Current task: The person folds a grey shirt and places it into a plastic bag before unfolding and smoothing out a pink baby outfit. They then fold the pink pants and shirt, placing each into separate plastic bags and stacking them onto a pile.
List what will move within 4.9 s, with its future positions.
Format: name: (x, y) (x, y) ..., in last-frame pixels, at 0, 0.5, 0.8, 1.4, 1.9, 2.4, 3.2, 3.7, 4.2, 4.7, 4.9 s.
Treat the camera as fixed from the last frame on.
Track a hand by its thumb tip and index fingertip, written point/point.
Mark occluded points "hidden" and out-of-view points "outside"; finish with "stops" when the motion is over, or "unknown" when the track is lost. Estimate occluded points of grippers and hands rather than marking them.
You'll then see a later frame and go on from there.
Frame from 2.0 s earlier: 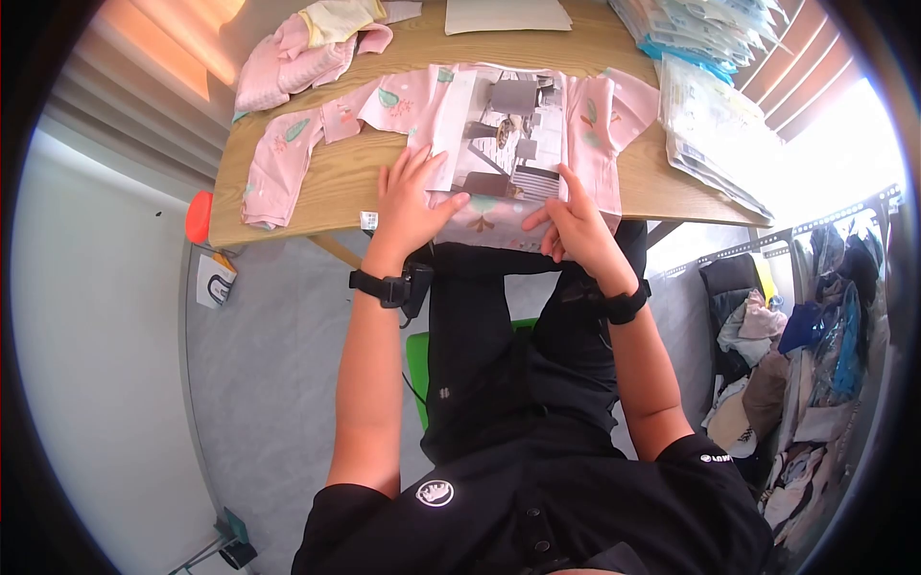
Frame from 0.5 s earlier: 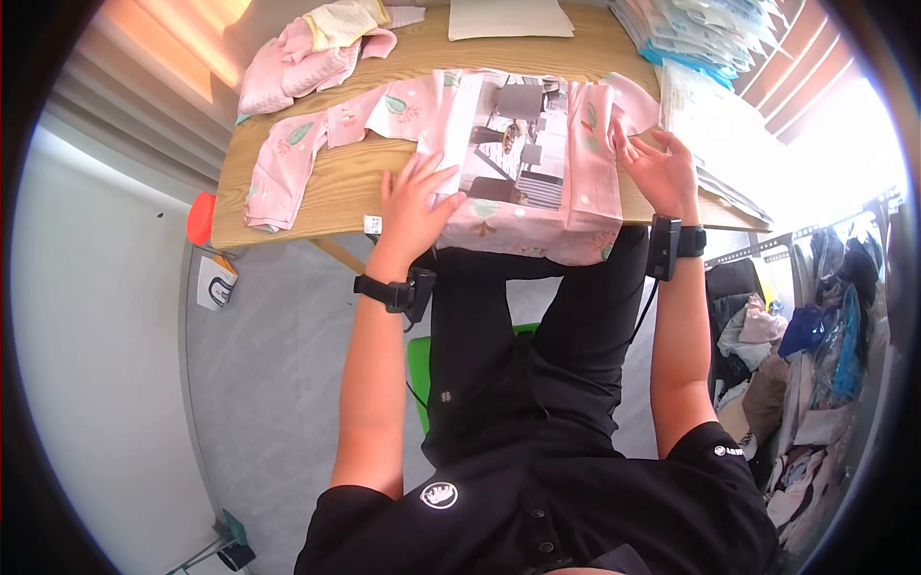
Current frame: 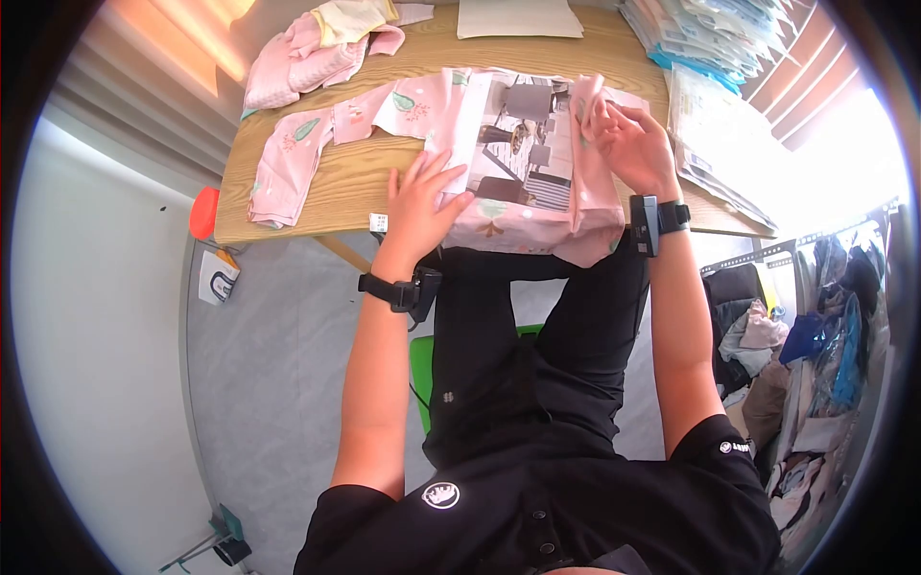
pink leaf-print baby shirt: (518, 218) (509, 132) (509, 143) (511, 141) (513, 145) (514, 143) (502, 144) (506, 143) stops
right hand: (626, 108)/(607, 102) (463, 201)/(449, 151) (568, 217)/(584, 177) (566, 260)/(586, 231) (558, 267)/(564, 252) (521, 313)/(515, 291) (529, 308)/(522, 293) stops

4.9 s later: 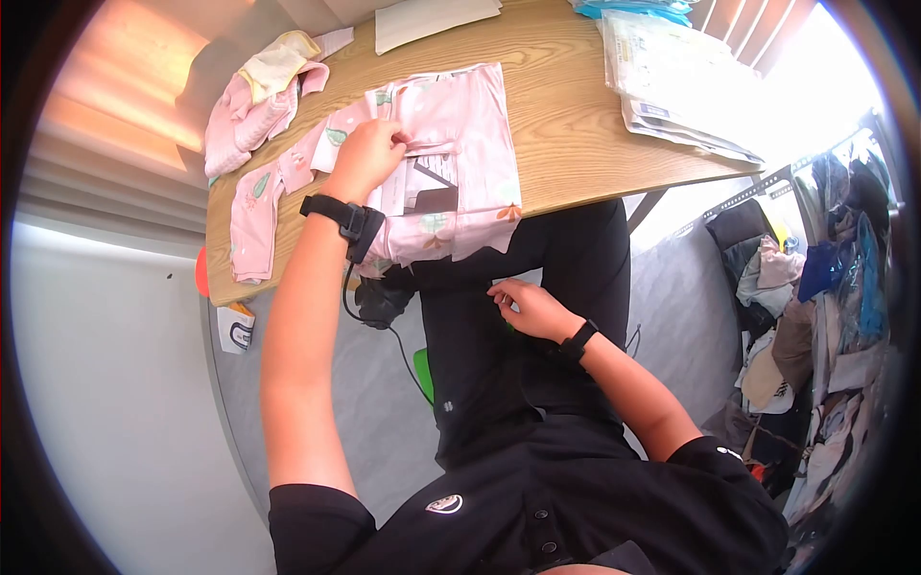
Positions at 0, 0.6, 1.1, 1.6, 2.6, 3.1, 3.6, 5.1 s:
pink leaf-print baby shirt: (443, 147) (437, 151) (437, 150) (435, 148) (439, 136) (442, 141) (437, 141) (467, 158)
left hand: (404, 148)/(401, 140) (326, 155)/(330, 161) (298, 140)/(302, 143) (287, 121)/(291, 110) (515, 170)/(527, 124) (550, 167)/(544, 130) (532, 112)/(518, 78) (457, 115)/(447, 130)

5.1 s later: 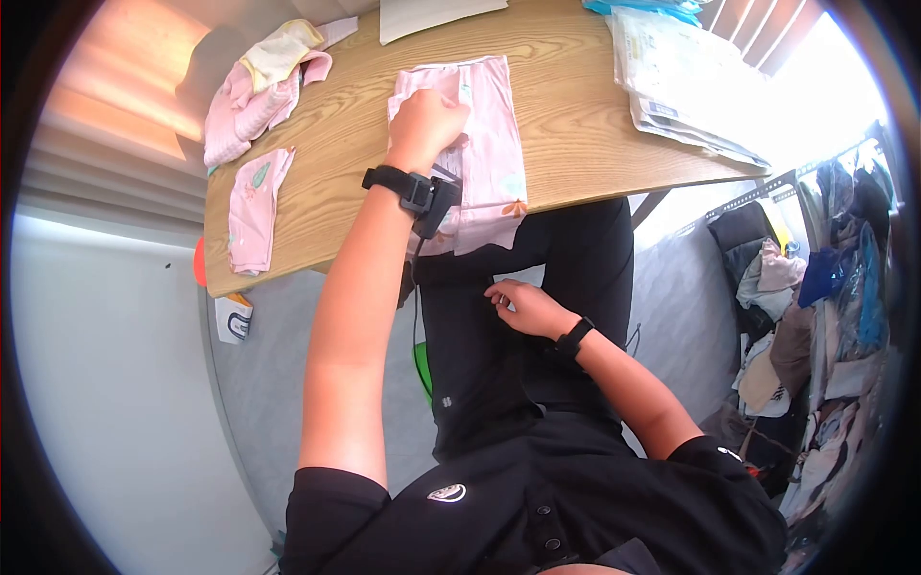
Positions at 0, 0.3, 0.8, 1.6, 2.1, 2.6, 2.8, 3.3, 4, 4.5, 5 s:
pink leaf-print baby shirt: (472, 151) (472, 150) (475, 153) (463, 147) (462, 144) (469, 151) (466, 156) (470, 157) (459, 166) (457, 177) (458, 176)
left hand: (463, 108)/(452, 122) (467, 109)/(454, 121) (489, 102)/(485, 103) (428, 102)/(403, 85) (417, 86)/(399, 71) (411, 217)/(381, 210) (410, 215)/(388, 215) (469, 291)/(461, 260) (450, 254)/(443, 256) (451, 241)/(421, 227) (474, 244)/(459, 239)
right hand: (502, 307)/(491, 296) (501, 306)/(491, 296) (502, 305)/(492, 295) (502, 306)/(492, 296) (504, 305)/(493, 295) (503, 306)/(493, 295) (500, 307)/(489, 297) (501, 288)/(501, 251) (522, 250)/(528, 250) (520, 259)/(520, 251) (511, 262)/(516, 250)

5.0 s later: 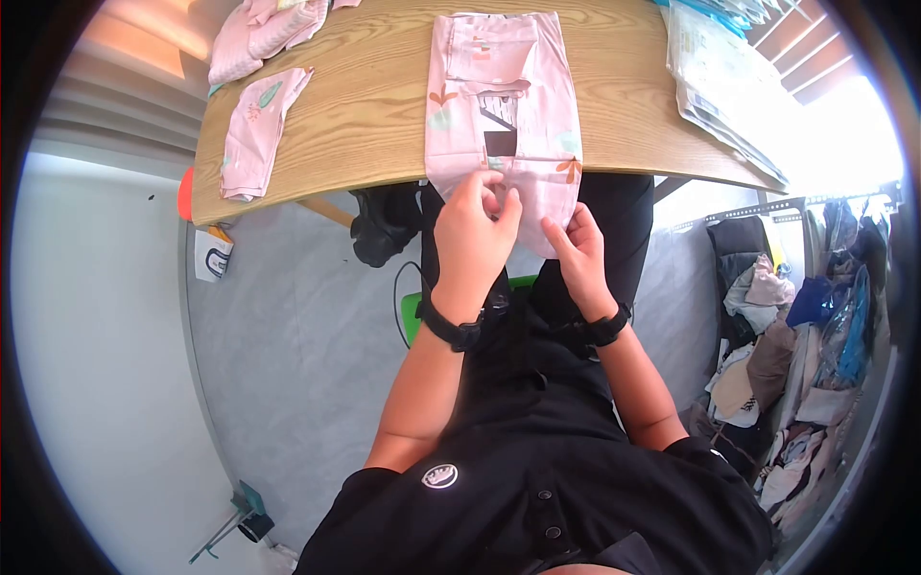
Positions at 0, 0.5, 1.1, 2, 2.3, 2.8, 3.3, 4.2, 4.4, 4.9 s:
pink leaf-print baby shirt: (507, 118) (509, 117) (509, 111) (542, 100) stops
clear plastic bag with white sticker: hidden hidden hidden hidden hidden hidden (465, 120) (489, 127) (535, 141) (558, 156)
printed frosted packaging bag: (725, 93) (725, 93) (725, 93) (725, 93) (725, 93) (726, 67) (478, 122) (498, 126) (550, 141) (574, 151)
left hand: (511, 193)/(496, 185) (470, 200)/(468, 192) (369, 129)/(441, 115) (409, 147)/(384, 117) (407, 150)/(377, 119) (407, 166)/(370, 135) (401, 164)/(397, 135) (387, 186)/(381, 149) (413, 187)/(415, 151) (412, 195)/(431, 186)
right hand: (545, 219)/(549, 208) (552, 221)/(543, 213) (662, 153)/(630, 119) (667, 158)/(674, 130) (714, 111)/(732, 82) (730, 115)/(728, 96) (561, 207)/(540, 188) (635, 221)/(622, 186) (642, 234)/(625, 200) (625, 242)/(612, 209)

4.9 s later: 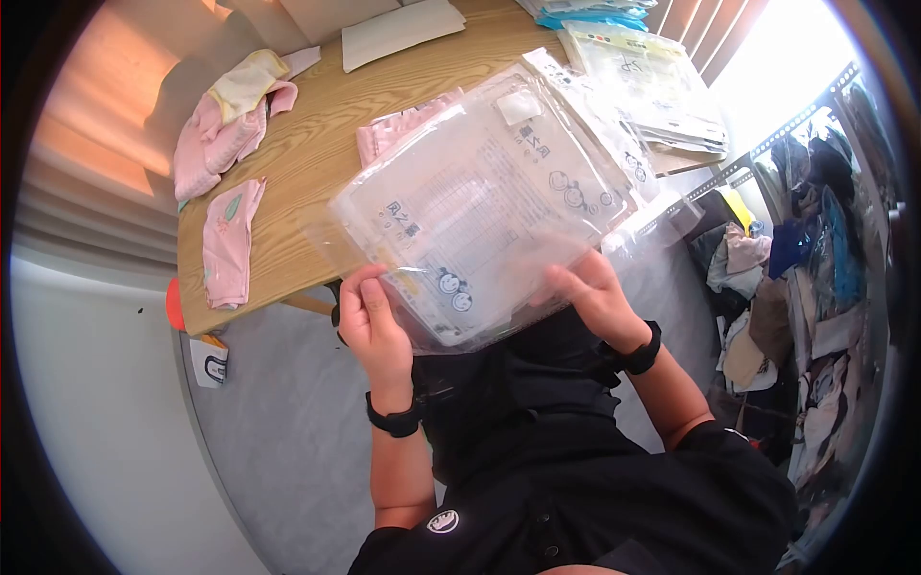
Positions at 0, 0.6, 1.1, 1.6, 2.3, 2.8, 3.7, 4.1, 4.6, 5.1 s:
pink leaf-print baby shirt: (424, 158) (424, 158) (424, 158) (424, 158) (422, 181) (426, 182) (499, 262) (470, 280) (492, 234) (473, 230)
clear plastic bag with white sticker: (472, 216) (321, 205) (285, 180) (321, 229) (316, 186) (323, 191) (328, 180) (337, 179) (348, 207) (367, 222)
printed frosted packaging bag: (492, 204) (646, 112) (634, 99) stops
left hand: (362, 281)/(377, 270) (271, 307)/(278, 290) (239, 302)/(236, 296) (281, 325)/(277, 299) (378, 189)/(357, 160) (359, 209)/(356, 204) (310, 240)/(293, 243) (331, 250)/(318, 240) (368, 278)/(368, 262) (453, 291)/(457, 276)
right hand: (552, 271)/(535, 245) (670, 168)/(669, 168) (673, 146)/(669, 147) (648, 182)/(647, 167) (433, 119)/(417, 87) (464, 131)/(461, 102) (583, 290)/(564, 270) (566, 320)/(543, 299) (562, 291)/(549, 271) (530, 292)/(519, 263)

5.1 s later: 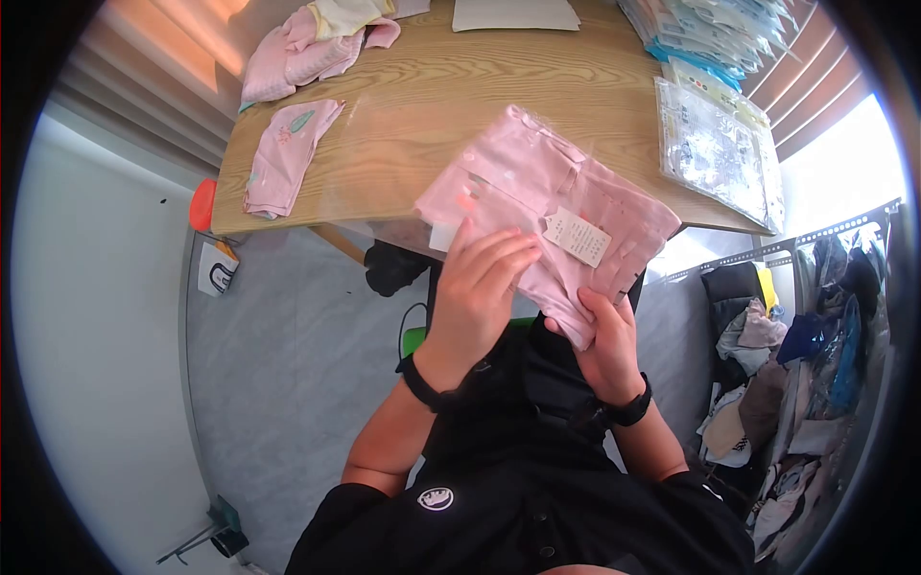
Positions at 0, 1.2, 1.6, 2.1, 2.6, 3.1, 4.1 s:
pink leaf-print baby shirt: (547, 216) (472, 109) stops
folded pink baby pants: (288, 157) (288, 157) (287, 153) (293, 177) (413, 251) (550, 296) (610, 294)
clear plastic bag with white sticker: (439, 175) (493, 135) stops
left hand: (521, 264)/(530, 250) (468, 203)/(463, 167) (283, 211)/(274, 183) (294, 235)/(287, 212) (385, 255)/(379, 214) (604, 385)/(644, 340) (628, 401)/(661, 359)
right hand: (586, 289)/(581, 260) (524, 185)/(519, 153) (517, 293)/(501, 280) (503, 310)/(488, 298) (500, 309)/(480, 276) (566, 294)/(543, 272) (623, 262)/(604, 237)

